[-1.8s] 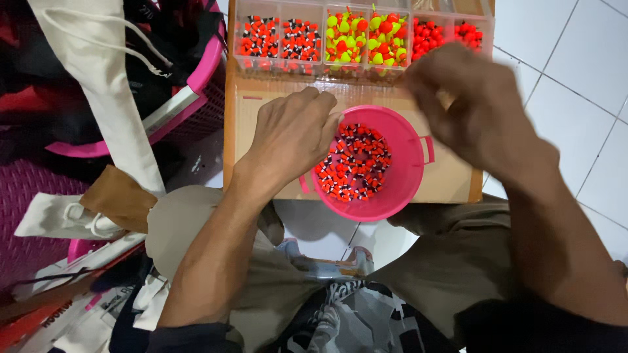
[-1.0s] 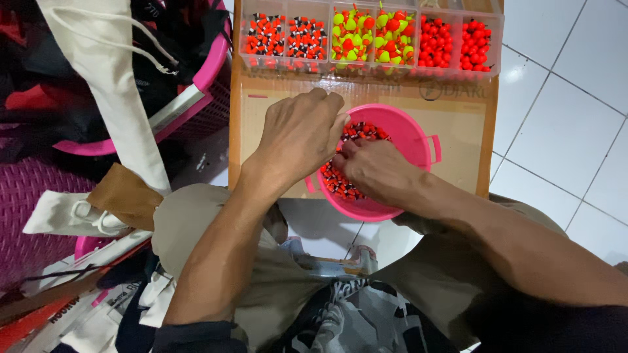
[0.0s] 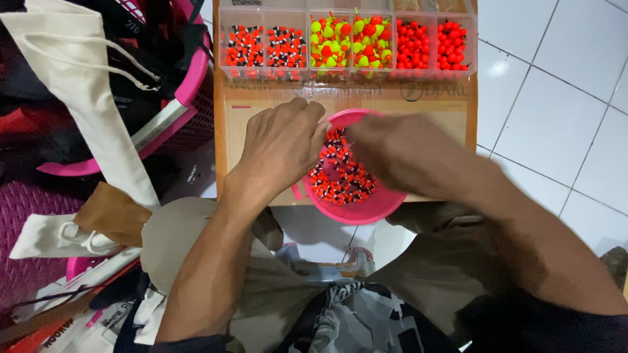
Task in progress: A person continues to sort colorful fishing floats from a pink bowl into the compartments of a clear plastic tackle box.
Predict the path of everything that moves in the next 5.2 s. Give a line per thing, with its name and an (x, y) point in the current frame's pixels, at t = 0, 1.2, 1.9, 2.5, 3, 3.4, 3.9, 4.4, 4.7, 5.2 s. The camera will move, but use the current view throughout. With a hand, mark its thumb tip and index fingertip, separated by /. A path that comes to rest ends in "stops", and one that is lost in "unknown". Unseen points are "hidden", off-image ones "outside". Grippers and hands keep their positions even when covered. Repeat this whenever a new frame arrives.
small orange, black and white float: hidden hidden hidden hidden hidden (342, 131) (316, 98) hidden hidden hidden
left hand: (321, 127)/(314, 128) (326, 129)/(313, 129) (322, 125)/(316, 128) (320, 127)/(313, 131) (325, 124)/(316, 127) (334, 139)/(332, 137) (301, 108)/(303, 112) (251, 50)/(247, 69) (241, 53)/(246, 66) (239, 60)/(241, 78)
right hand: (364, 156)/(359, 149) (465, 23)/(468, 39) (364, 169)/(347, 147) (356, 163)/(348, 150) (358, 157)/(349, 149) (353, 131)/(345, 126) (351, 121)/(346, 116) (340, 159)/(345, 156) (366, 159)/(353, 144) (364, 162)/(357, 151)

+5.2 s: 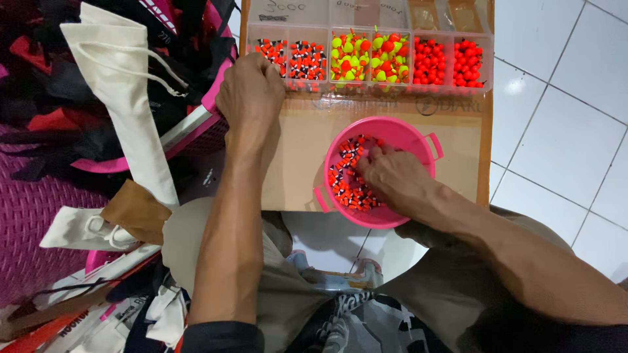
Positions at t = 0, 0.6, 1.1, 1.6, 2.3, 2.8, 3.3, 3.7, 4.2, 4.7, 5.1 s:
small orange, black and white float: hidden hidden (360, 137) (359, 139) (360, 137) (325, 96) hidden hidden hidden hidden hidden
left hand: (262, 72)/(263, 88) (299, 85)/(303, 92) (348, 136)/(356, 138) (347, 135)/(356, 141) (346, 135)/(352, 136) (312, 100)/(317, 106) (298, 76)/(295, 90) (295, 74)/(292, 89) (296, 74)/(293, 88) (291, 69)/(289, 84) (286, 71)/(288, 84)
right hand: (377, 172)/(370, 162) (378, 176)/(367, 164) (377, 147)/(368, 145) (370, 147)/(363, 138) (368, 146)/(364, 139) (366, 159)/(364, 153) (361, 178)/(367, 174) (369, 183)/(359, 169) (372, 182)/(360, 167) (368, 175)/(361, 163) (367, 176)/(361, 167)

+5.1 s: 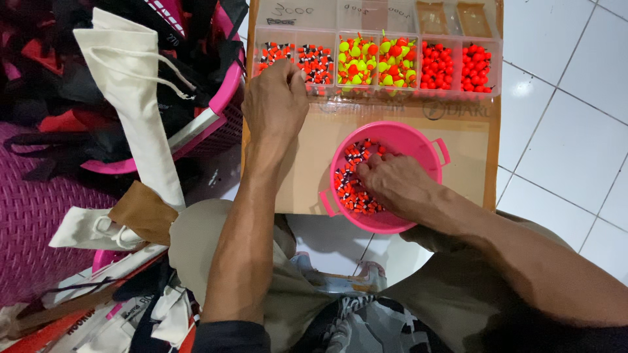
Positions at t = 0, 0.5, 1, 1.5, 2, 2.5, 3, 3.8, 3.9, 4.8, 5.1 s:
left hand: (293, 74)/(294, 88) (288, 77)/(294, 90) (292, 82)/(292, 97) (301, 79)/(299, 88) (358, 129)/(369, 130) (370, 142)/(378, 140) (370, 136)/(365, 145) (347, 116)/(337, 136) (351, 120)/(338, 137) (303, 88)/(306, 99) (316, 92)/(316, 105)
right hand: (373, 180)/(366, 170) (375, 180)/(365, 170) (373, 178)/(367, 170) (378, 180)/(374, 177) (389, 151)/(381, 146) (389, 143)/(380, 138) (390, 140)/(389, 135) (378, 150)/(387, 149) (376, 151)/(380, 148) (365, 177)/(353, 162) (364, 179)/(353, 165)

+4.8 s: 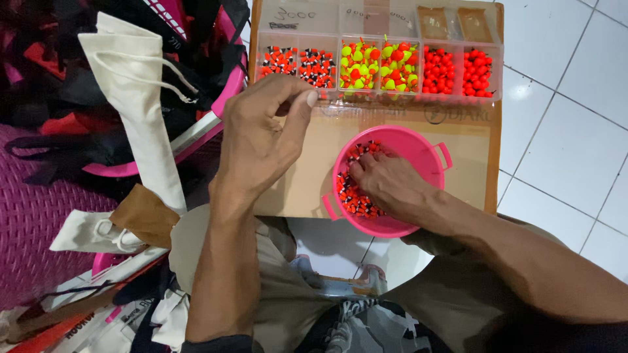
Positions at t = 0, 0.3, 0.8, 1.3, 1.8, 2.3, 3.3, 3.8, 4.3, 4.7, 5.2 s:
small orange, black and white float: hidden hidden hidden hidden (387, 145) (328, 92) hidden hidden hidden hidden hidden
left hand: (310, 94)/(313, 105) (322, 97)/(322, 111) (361, 137)/(359, 140) (373, 145)/(374, 150) (383, 139)/(387, 152) (321, 82)/(325, 89) (275, 59)/(278, 71) (267, 51)/(269, 59) (270, 67)/(273, 71) (282, 75)/(281, 84) (281, 79)/(282, 84)
right hand: (368, 180)/(356, 166) (367, 182)/(355, 168) (382, 166)/(379, 157) (384, 156)/(388, 150) (384, 158)/(395, 151) (385, 153)/(391, 152) (379, 167)/(386, 163) (378, 171)/(382, 166) (378, 172)/(382, 163) (377, 172)/(388, 168) (380, 175)/(386, 173)

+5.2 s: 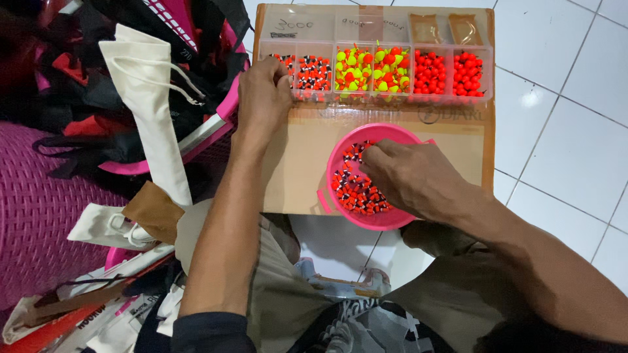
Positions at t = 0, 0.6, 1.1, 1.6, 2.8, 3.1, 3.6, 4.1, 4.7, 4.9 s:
left hand: (279, 83)/(280, 87) (287, 81)/(287, 86) (296, 79)/(296, 82) (327, 99)/(331, 99) (328, 95)/(334, 100) (301, 78)/(303, 90) (295, 78)/(293, 92) (299, 83)/(305, 94) (340, 130)/(350, 125) (357, 148)/(367, 129)
right hand: (371, 170)/(377, 168) (368, 174)/(374, 172) (367, 175)/(372, 173) (366, 173)/(370, 173) (369, 172)/(369, 172) (376, 175)/(364, 164) (375, 179)/(362, 168) (376, 187)/(370, 176) (385, 161)/(376, 156) (389, 140)/(380, 131)

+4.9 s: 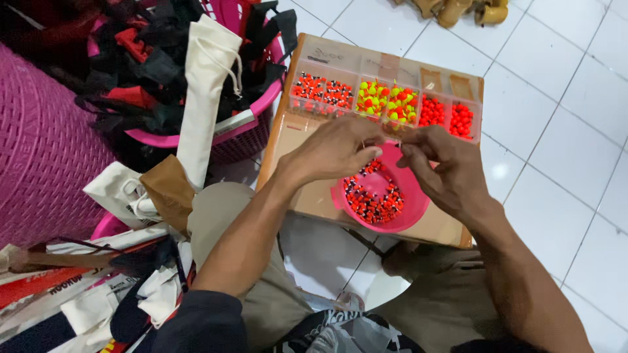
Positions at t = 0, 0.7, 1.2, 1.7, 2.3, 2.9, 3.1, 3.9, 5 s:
pink plastic bowl: (386, 187) (386, 187) (386, 187) (384, 187) (381, 170) (384, 161) (380, 169) stops
left hand: (378, 151)/(386, 139) (341, 101)/(338, 111) (311, 98)/(310, 108) (362, 156)/(348, 156) (349, 150)/(339, 160) (349, 135)/(341, 145) (350, 139)/(343, 145) (349, 147)/(340, 151) (381, 145)/(378, 142)
right hand: (404, 150)/(399, 141) (378, 121)/(375, 117) (349, 81)/(346, 69) (372, 182)/(364, 165) (373, 183)/(362, 174) (385, 162)/(377, 159) (386, 167)/(380, 167) (369, 174)/(365, 165) (386, 130)/(386, 127)

